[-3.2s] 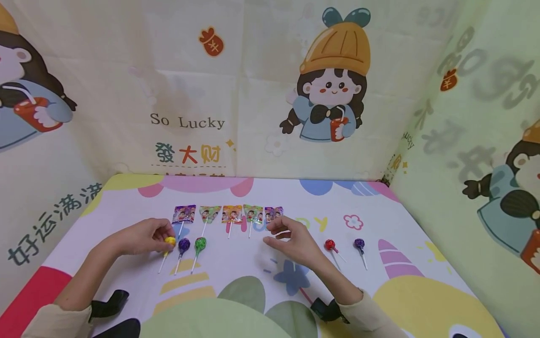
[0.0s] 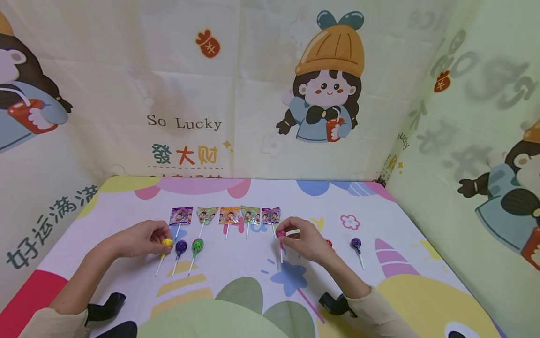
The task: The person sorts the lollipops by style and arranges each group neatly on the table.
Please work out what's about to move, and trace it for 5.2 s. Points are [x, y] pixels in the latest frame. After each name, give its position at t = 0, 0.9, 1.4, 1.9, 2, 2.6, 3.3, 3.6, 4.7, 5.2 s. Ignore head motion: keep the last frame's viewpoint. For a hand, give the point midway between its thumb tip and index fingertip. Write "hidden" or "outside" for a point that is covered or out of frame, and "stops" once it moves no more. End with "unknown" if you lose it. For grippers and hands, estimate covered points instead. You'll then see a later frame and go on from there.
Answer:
pink round lollipop: [281, 239] [262, 235] [249, 236] [237, 239] [234, 239] [219, 247] [214, 250] stops
right hand: [277, 238] [258, 234] [244, 234] [231, 236] [229, 237] [214, 246] [208, 249] [207, 250] [218, 251] [236, 252]

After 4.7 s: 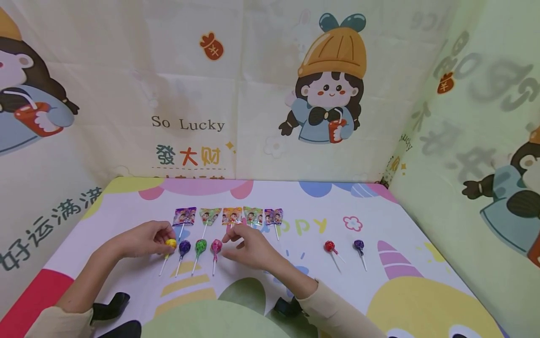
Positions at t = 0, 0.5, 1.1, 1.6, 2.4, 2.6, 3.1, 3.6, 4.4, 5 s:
right hand: [221, 251] [238, 252] [256, 251] [271, 245] [301, 237] [308, 235] [320, 235] [325, 244] stops

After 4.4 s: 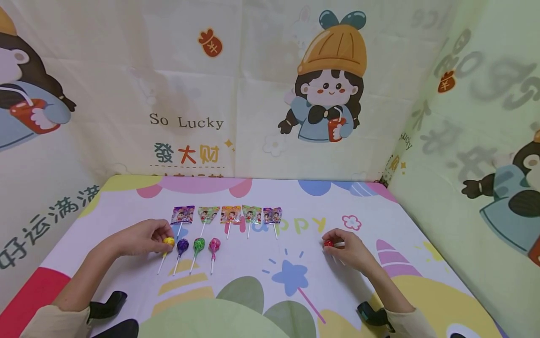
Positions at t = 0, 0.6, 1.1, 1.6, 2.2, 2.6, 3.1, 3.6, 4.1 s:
red round lollipop: [329, 246] [327, 243] [320, 240] [309, 239] [297, 238] [288, 237] [273, 236] [258, 237] [244, 241]
right hand: [325, 248] [324, 244] [315, 240] [305, 239] [291, 237] [282, 236] [266, 236] [252, 237] [236, 240]

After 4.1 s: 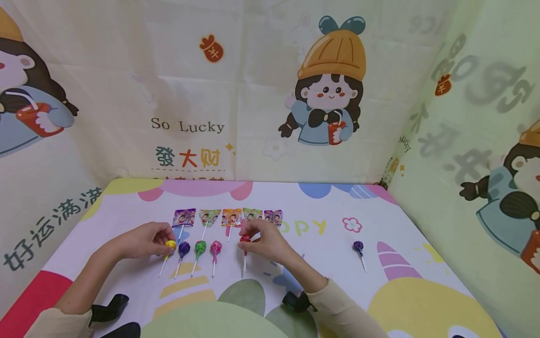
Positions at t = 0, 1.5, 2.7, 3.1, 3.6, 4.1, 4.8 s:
red round lollipop: [246, 244] [230, 249] stops
right hand: [238, 243] [224, 249] [259, 252] [275, 251] [286, 249] [296, 246] [316, 241]

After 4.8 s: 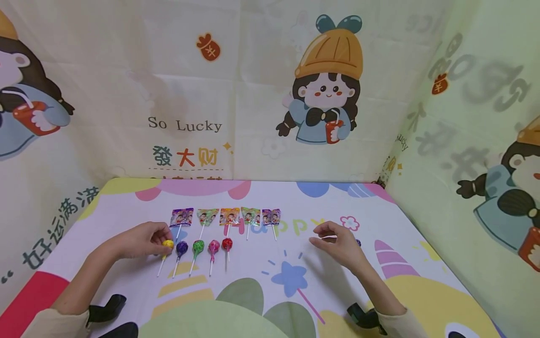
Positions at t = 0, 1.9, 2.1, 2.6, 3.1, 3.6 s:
purple round lollipop: [359, 243] [356, 247] [356, 246] [355, 244] [350, 239] [340, 235]
right hand: [313, 239] [353, 243] [352, 244] [352, 242] [346, 236] [335, 232]

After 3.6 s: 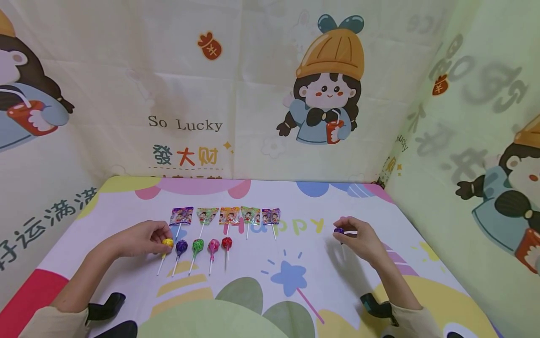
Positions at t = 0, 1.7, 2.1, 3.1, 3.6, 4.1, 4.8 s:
purple round lollipop: [340, 235] [297, 237] [284, 237] [253, 242] [244, 244] [240, 246] [239, 247]
right hand: [335, 233] [291, 236] [278, 236] [246, 241] [237, 243] [235, 244] [241, 242]

